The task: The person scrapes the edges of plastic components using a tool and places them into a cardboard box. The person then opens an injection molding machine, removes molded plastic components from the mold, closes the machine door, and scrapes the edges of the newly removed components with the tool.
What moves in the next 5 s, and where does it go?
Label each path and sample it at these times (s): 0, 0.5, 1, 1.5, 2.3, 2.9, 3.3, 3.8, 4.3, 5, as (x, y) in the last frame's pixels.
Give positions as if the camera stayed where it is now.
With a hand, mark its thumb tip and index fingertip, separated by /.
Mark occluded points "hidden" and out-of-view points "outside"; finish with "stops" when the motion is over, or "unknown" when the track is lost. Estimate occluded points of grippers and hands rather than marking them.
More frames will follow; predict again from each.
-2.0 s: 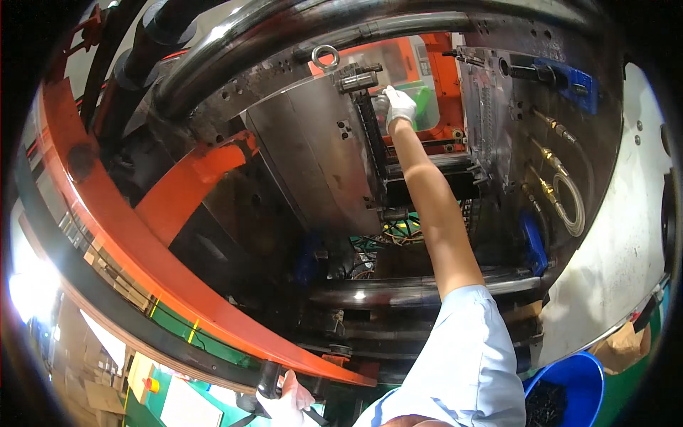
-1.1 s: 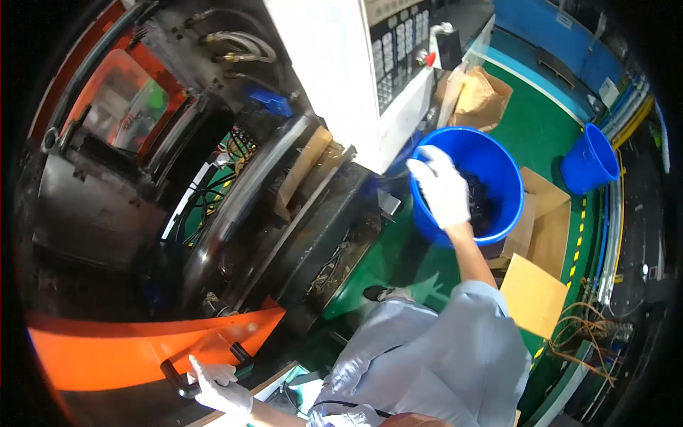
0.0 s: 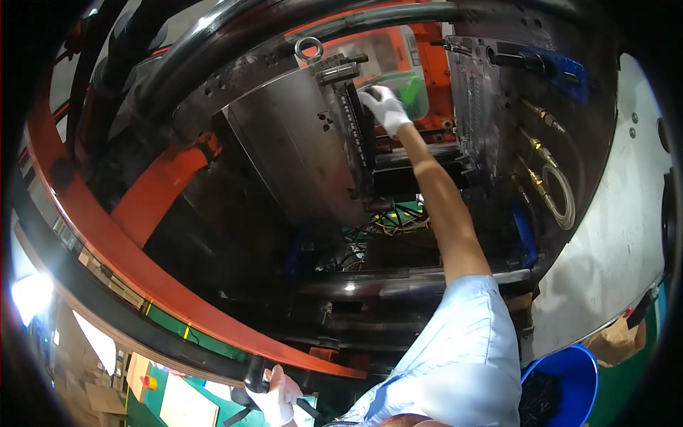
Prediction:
orange sliding machine door with window: (112, 262) (104, 309) (129, 260) (335, 223) (379, 257) (248, 402) stops
long black slotted plastic component: (355, 126) (351, 131) (385, 123) (619, 361) (555, 424) outside outside outside outside outside
long black slotted plastic component: hidden (360, 134) (411, 144) outside outside outside outside outside stops
white block in clear and blue packaging: hidden hidden hidden hidden (214, 394) (214, 394) (214, 394) (218, 389) (198, 426) outside
left hand: (276, 366)/(274, 382) (272, 371)/(271, 387) (281, 376)/(287, 390) (469, 410)/(462, 411) (560, 382)/(558, 363) outside outside outside outside outside
right hand: (361, 91)/(370, 87) (341, 92)/(351, 85) (380, 76)/(385, 75) unknown

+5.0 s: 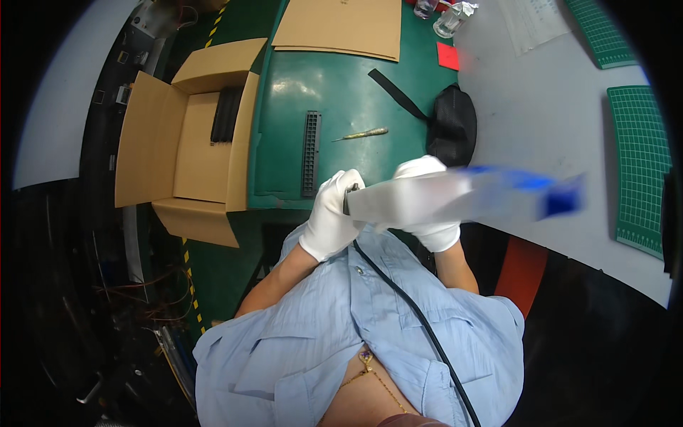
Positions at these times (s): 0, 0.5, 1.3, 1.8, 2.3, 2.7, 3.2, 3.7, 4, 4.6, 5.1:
long black slotted plastic component: (351, 200) (346, 199) (319, 191) (332, 195) (324, 195) (302, 195) (296, 185) (305, 201) (304, 204) (311, 216) (319, 226)
white block in clear and blue packaging: (448, 196) (428, 175) (438, 59) (432, 64) stops
thin scraper with yellowish handle: (362, 135) (362, 135) (362, 135) (363, 134) (393, 150) (363, 197) (342, 232) (328, 239) (331, 262) (333, 270) (341, 206)
left hand: (374, 200)/(362, 192) (370, 197)/(358, 194) (337, 176)/(322, 183) (393, 244)/(383, 239) (343, 191)/(330, 180) (344, 195)/(353, 152) (295, 165)/(312, 155) (298, 174)/(327, 182) (299, 178)/(325, 188) (290, 197)/(323, 223) (297, 212)/(324, 247)
right hand: (377, 197)/(401, 160) (375, 203)/(380, 177) (427, 74)/(447, 71) (372, 136)/(368, 118) (379, 156)/(380, 167) (335, 209)/(349, 201) (333, 246)/(331, 215) (331, 236)/(336, 228) (339, 260)/(341, 259) (331, 267)/(345, 265) (341, 201)/(362, 209)

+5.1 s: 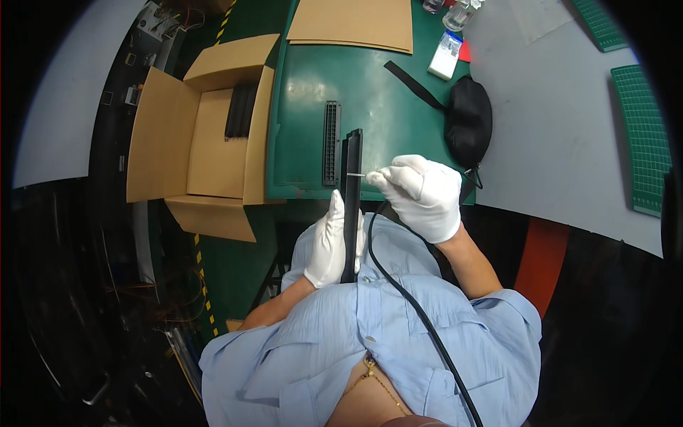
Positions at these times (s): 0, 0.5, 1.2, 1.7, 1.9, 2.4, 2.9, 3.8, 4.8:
long black slotted plastic component: (351, 205) (350, 203) (333, 199) (347, 217) (352, 219) (340, 214) (307, 156) (336, 160) (371, 177)
thin scraper with yellowish handle: (380, 177) (420, 104) (313, 209) (357, 248) (365, 248) (378, 221) (334, 235) (364, 216) (496, 49)
left hand: (330, 190)/(356, 227) (330, 189)/(357, 227) (293, 162)/(346, 187) (338, 192)/(339, 166) (322, 181)/(351, 215) (363, 219)/(383, 181) (312, 130)/(323, 132) (318, 129)/(352, 154) (345, 161)/(364, 204)
right hand: (377, 176)/(398, 183) (381, 137)/(400, 144) (357, 203)/(366, 170) (378, 234)/(374, 226) (382, 239)/(379, 230) (357, 222)/(376, 223) (344, 220)/(349, 196) (376, 229)/(367, 221) (407, 96)/(393, 102)

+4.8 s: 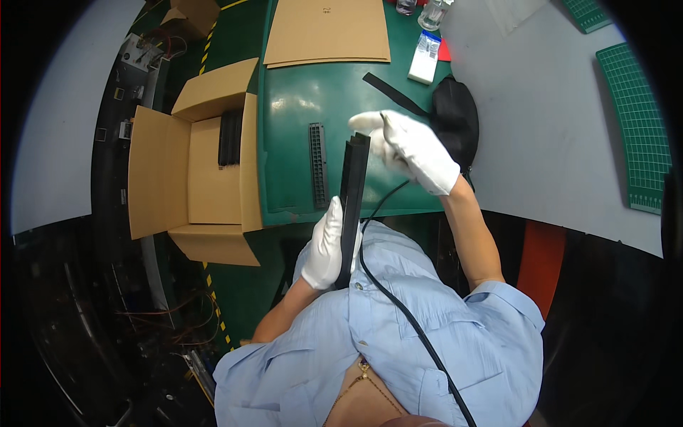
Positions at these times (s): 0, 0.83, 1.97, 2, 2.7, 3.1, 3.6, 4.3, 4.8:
long black slotted plastic component: (351, 208) (351, 212) (346, 238) (346, 238) (356, 239) (301, 201) (283, 165) (285, 176) (285, 176)
long black slotted plastic component: (318, 165) (318, 165) (318, 165) (318, 165) (318, 165) (318, 165) (313, 165) (306, 164) (311, 177)
thin scraper with yellowish handle: (393, 144) (397, 183) (369, 234) (370, 237) (392, 210) (351, 212) (328, 160) (339, 162) (383, 190)
left hand: (323, 196)/(348, 234) (335, 190)/(350, 233) (316, 192)/(344, 233) (315, 193)/(344, 235) (338, 218)/(363, 213) (280, 173)/(227, 179) (298, 165)/(280, 150) (287, 160)/(324, 184) (316, 158)/(343, 153)
right hand: (375, 125)/(364, 130) (390, 111)/(353, 150) (384, 236)/(374, 230) (387, 239)/(377, 234) (363, 215)/(379, 218) (328, 210)/(339, 209) (315, 170)/(334, 165) (332, 169)/(341, 163) (373, 165)/(368, 169)

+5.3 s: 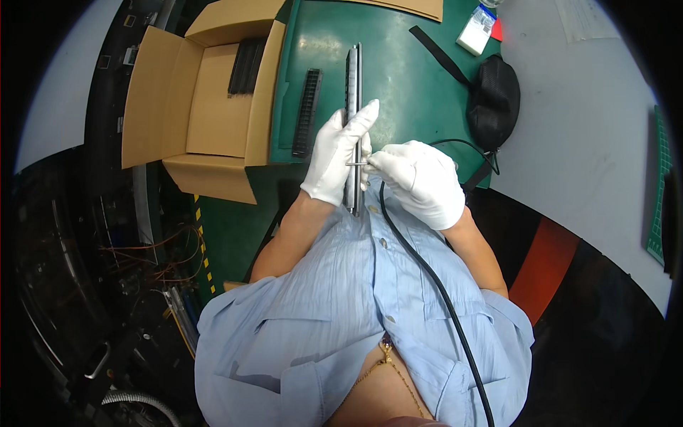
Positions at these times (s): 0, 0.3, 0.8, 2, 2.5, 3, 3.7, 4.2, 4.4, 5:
long black slotted plastic component: (353, 130) (351, 134) (349, 132) (387, 170) (394, 168) (369, 143) (375, 170) (356, 171) (348, 121) (310, 121)
thin scraper with yellowish handle: (379, 164) (376, 189) (381, 219) (430, 114) (453, 117) (402, 142) (399, 197) (413, 165) (412, 152) (383, 199)
left hand: (373, 104)/(378, 120) (371, 108)/(372, 121) (359, 101)/(372, 119) (361, 154)/(386, 187) (369, 153)/(392, 188) (334, 94)/(382, 128) (346, 126)/(369, 167) (393, 170)/(399, 131) (420, 142)/(396, 59) (313, 84)/(324, 83)
right hand: (387, 177)/(375, 158) (390, 194)/(377, 181) (388, 224)/(378, 215) (432, 117)/(432, 109) (438, 87)/(417, 90) (387, 150)/(388, 108) (406, 204)/(396, 192) (382, 171)/(397, 172) (380, 154)/(389, 157) (379, 170)/(358, 175)

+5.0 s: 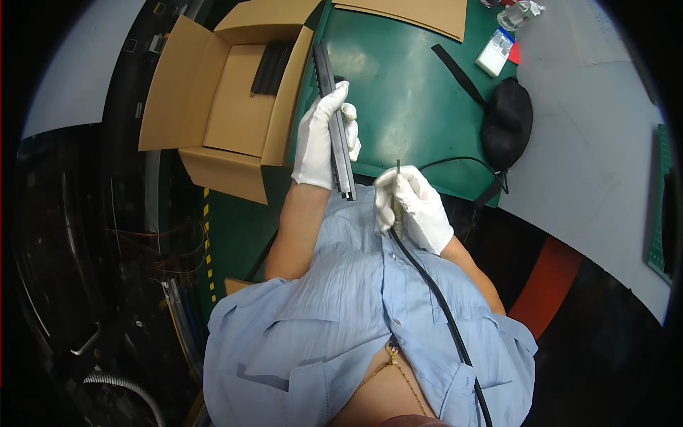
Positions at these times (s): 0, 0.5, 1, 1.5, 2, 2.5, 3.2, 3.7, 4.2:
long black slotted plastic component: (335, 122) (354, 128) (359, 121) (365, 131) (377, 154) (385, 161) (392, 141) (389, 160) (395, 171)
thin scraper with yellowish handle: (398, 203) (395, 175) (385, 207) (387, 192) (407, 152) (432, 107) (419, 140) (409, 178) (421, 163)
left hand: (342, 87)/(352, 88) (365, 95)/(377, 98) (371, 89)/(383, 98) (346, 94)/(382, 125) (361, 129)/(382, 170) (369, 136)/(380, 184) (366, 92)/(408, 120) (353, 113)/(383, 161) (364, 129)/(395, 169)
right hand: (397, 174)/(375, 178) (398, 181)/(388, 161) (396, 214)/(389, 200) (396, 196)/(391, 187) (414, 158)/(415, 150) (435, 115)/(436, 105) (387, 147)/(395, 109) (426, 183)/(420, 170) (436, 177)/(430, 166)

